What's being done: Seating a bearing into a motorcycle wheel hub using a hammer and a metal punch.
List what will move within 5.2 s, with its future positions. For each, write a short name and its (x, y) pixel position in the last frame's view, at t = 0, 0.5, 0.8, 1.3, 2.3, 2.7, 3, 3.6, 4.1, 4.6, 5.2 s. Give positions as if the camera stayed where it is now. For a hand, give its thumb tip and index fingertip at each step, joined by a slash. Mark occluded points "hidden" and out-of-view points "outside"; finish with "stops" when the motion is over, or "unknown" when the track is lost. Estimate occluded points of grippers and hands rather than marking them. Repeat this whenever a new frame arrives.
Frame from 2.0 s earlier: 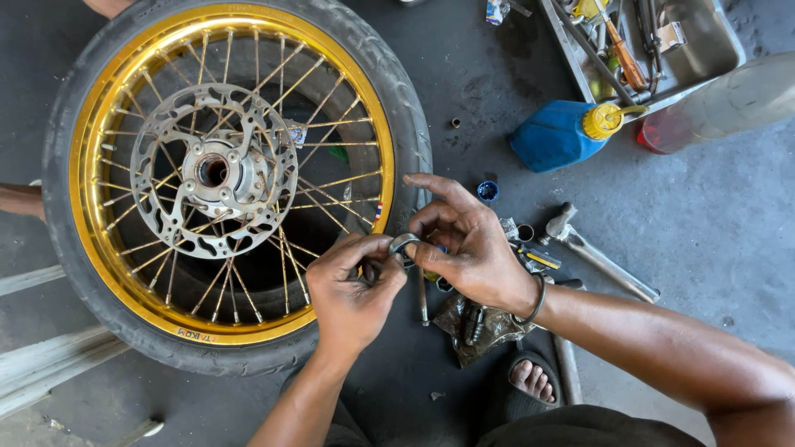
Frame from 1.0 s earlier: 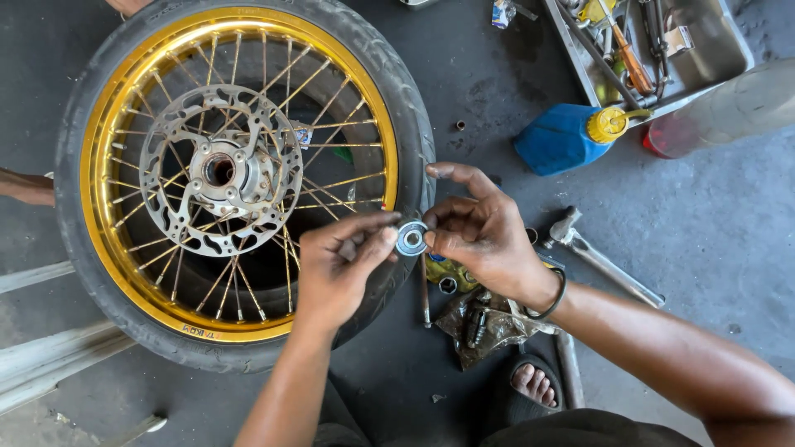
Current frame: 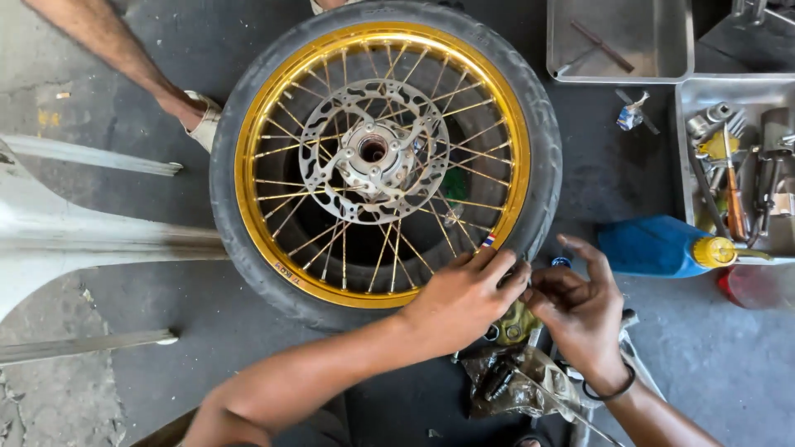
small round wheel bearing: (523, 281) (420, 229) (352, 222) (373, 266) (353, 213) (337, 197) (341, 192) (359, 206) (365, 202) (381, 158) (379, 165)
long rusty axle bolt: (517, 323) (517, 323) (517, 323) (517, 323) (539, 325) (547, 326) (570, 285) (319, 153) (270, 142) (298, 124) (321, 110)
left hand: (487, 295)/(521, 262) (400, 257)/(420, 219) (346, 244)/(353, 196) (359, 287)/(376, 241) (348, 234)/(353, 198) (339, 219)/(338, 179) (343, 214)/(344, 177) (354, 232)/(361, 194) (364, 223)/(371, 188) (369, 173)/(378, 158) (366, 184)/(370, 166)
right hand: (534, 302)/(563, 242) (549, 284)/(583, 228) (620, 333)/(624, 295) (501, 368)/(495, 352) (474, 391)/(459, 372) (578, 352)/(615, 324) (726, 296)/(736, 270) (440, 150)/(452, 80) (358, 127)/(332, 18) unknown

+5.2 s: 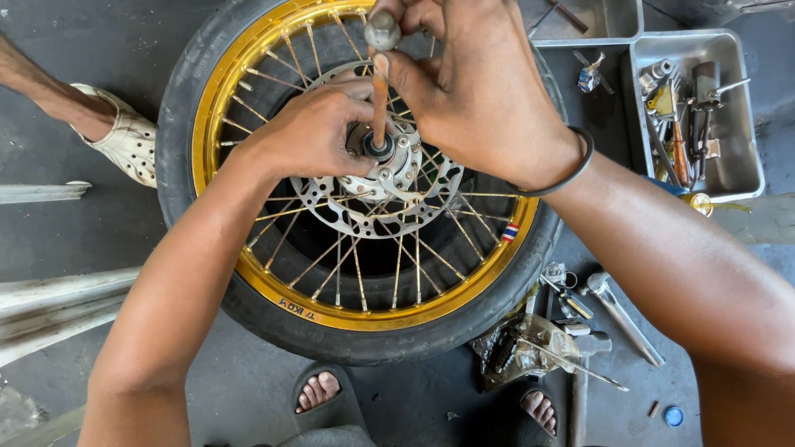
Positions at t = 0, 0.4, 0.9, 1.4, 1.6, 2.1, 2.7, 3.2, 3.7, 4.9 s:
long rusty axle bolt: (380, 87) (383, 97) (381, 121) (381, 118) (381, 124) (381, 126) (383, 145) stops
large steel socket: (499, 298) (499, 298) (499, 298) (499, 298) (499, 298) (499, 298) (499, 298) (499, 298) (499, 298) (597, 409)
metal ball-peen hammer: (620, 315) (620, 315) (620, 315) (620, 315) (620, 315) (620, 315) (620, 315) (620, 315) (620, 315) (633, 294)
left hand: (365, 169)/(368, 148) (365, 170)/(370, 147) (367, 168)/(367, 148) (369, 170)/(367, 148) (366, 171)/(368, 147) (367, 169)/(374, 148) (362, 162)/(377, 121) (364, 162)/(374, 128) unknown
right hand: (387, 54)/(390, 15) (392, 74)/(388, 21) (393, 119)/(371, 80) (394, 117)/(366, 84) (388, 127)/(370, 100) (405, 123)/(378, 96) (464, 150)/(416, 97) (625, 246)/(633, 187) (642, 305)/(667, 270) (597, 314)/(615, 280)

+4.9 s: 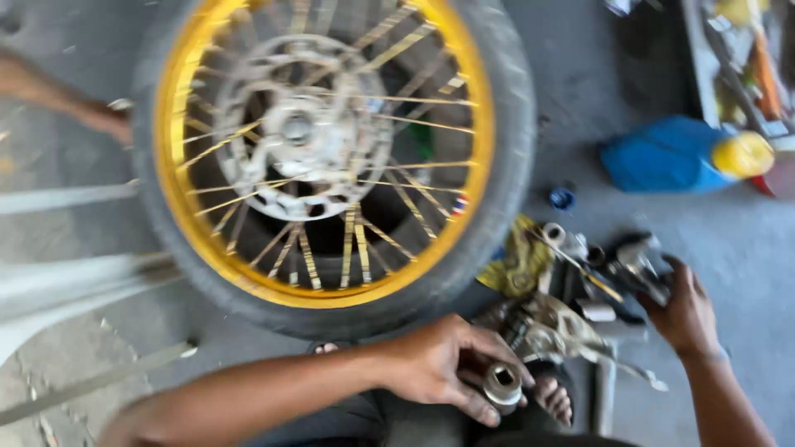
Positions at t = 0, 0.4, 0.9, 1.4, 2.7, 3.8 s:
large steel socket: (502, 385) (250, 125) (263, 121) (260, 129) (254, 134) (257, 126)
metal ball-peen hammer: (648, 273) (630, 295) (508, 291) (122, 156) (224, 88) (228, 109)
left hand: (484, 416)/(520, 377) (295, 155)/(276, 99) (314, 157)/(292, 99) (313, 157)/(272, 69) (307, 168)/(273, 72) (306, 164)/(276, 78)
right hand: (644, 299)/(670, 259) (684, 312)/(714, 278) (680, 368)/(755, 313) (414, 202)/(436, 163) (316, 128)/(336, 129) (300, 145)/(331, 134)

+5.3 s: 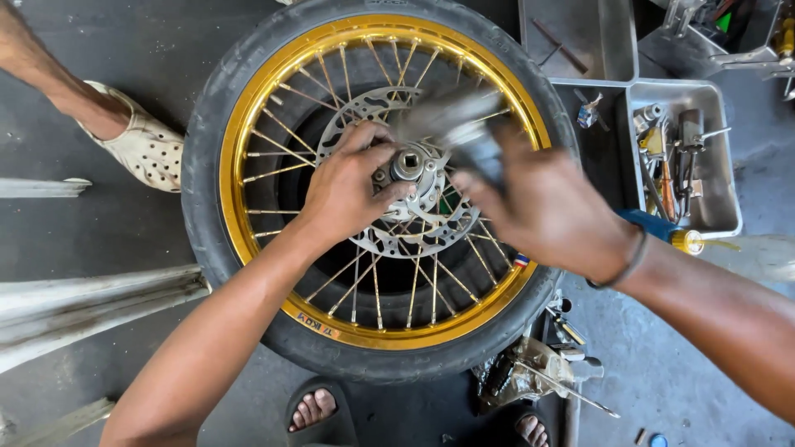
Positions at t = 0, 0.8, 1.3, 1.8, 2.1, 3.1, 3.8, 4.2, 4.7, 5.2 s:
metal ball-peen hammer: (475, 147) (458, 159) (476, 136) (528, 104) (483, 125) (508, 139) (479, 133) (485, 122) (452, 164) (483, 140)
left hand: (408, 192)/(399, 154) (406, 190)/(399, 162) (404, 193)/(386, 163) (403, 190)/(404, 149) (405, 192)/(400, 155) (402, 189)/(404, 148) (399, 187)/(391, 165) (399, 191)/(400, 157) (399, 194)/(388, 178) (397, 195)/(406, 151)
right hand: (474, 172)/(499, 146) (459, 192)/(482, 173) (470, 172)/(499, 173) (493, 153)/(523, 131) (475, 161)/(502, 140) (488, 178)/(520, 154) (469, 169)/(501, 162) (462, 157)/(497, 152) (453, 185)/(483, 184) (462, 177)/(486, 163)

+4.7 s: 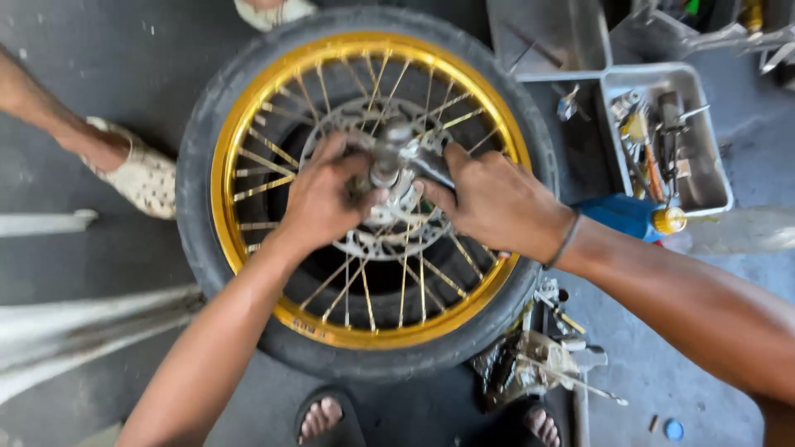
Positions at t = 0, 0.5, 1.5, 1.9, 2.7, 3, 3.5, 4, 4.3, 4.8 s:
metal ball-peen hammer: (425, 163) (448, 138) (469, 154) (446, 166) (439, 186) (476, 127) (435, 145) (458, 138) (452, 157) (489, 147)
left hand: (382, 196)/(371, 182) (381, 198)/(386, 155) (382, 194)/(382, 150) (389, 198)/(382, 159) (385, 201)/(380, 169) (388, 202)/(384, 167) (387, 200)/(383, 170) (391, 202)/(389, 156) (388, 200)/(384, 161) (389, 198)/(383, 165)
right hand: (427, 182)/(458, 180) (430, 174)/(454, 159) (469, 196)/(483, 188) (452, 195)/(471, 177) (450, 198)/(471, 188) (454, 170)/(480, 115) (441, 172)/(463, 142) (452, 175)/(478, 171) (451, 192)/(479, 183) (459, 191)/(480, 161)

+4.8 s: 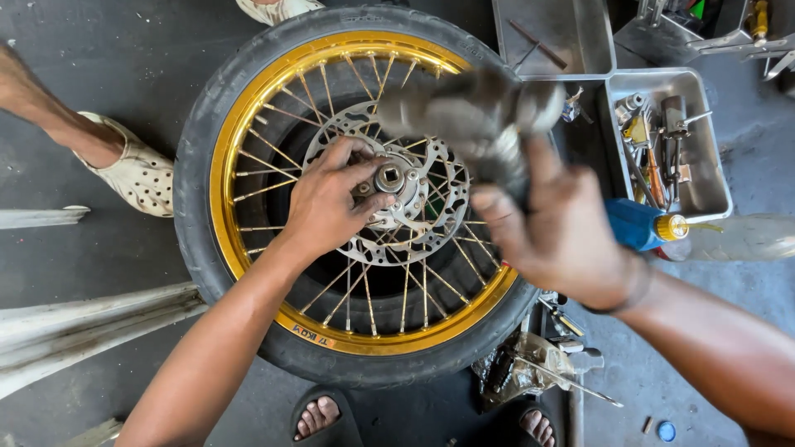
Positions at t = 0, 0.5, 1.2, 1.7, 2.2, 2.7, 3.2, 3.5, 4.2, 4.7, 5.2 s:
large steel socket: (389, 179) (389, 173) (387, 182) (387, 179) (389, 186) (393, 179) (386, 183) (391, 179) (365, 145) (380, 177) (388, 181)
metal ball-peen hammer: (497, 154) (451, 177) (431, 176) (459, 149) (437, 185) (437, 156) (429, 191) (528, 121) (568, 294) (593, 304) (577, 306)
left hand: (389, 200)/(384, 166) (389, 195)/(385, 161) (392, 204)/(384, 169) (392, 203)/(386, 160) (391, 202)/(387, 169) (395, 202)/(388, 166) (395, 203)/(390, 169) (398, 202)/(389, 168) (382, 173)/(376, 134) (387, 202)/(383, 160) (392, 208)/(389, 168)
right hand: (466, 197)/(486, 167) (452, 204)/(481, 169) (429, 198)/(459, 181) (454, 184)/(479, 169) (437, 202)/(460, 192) (433, 190)/(460, 183) (441, 211)/(463, 195) (496, 183)/(502, 137) (567, 326)/(581, 328) (598, 336)/(612, 344) (577, 334)/(588, 343)

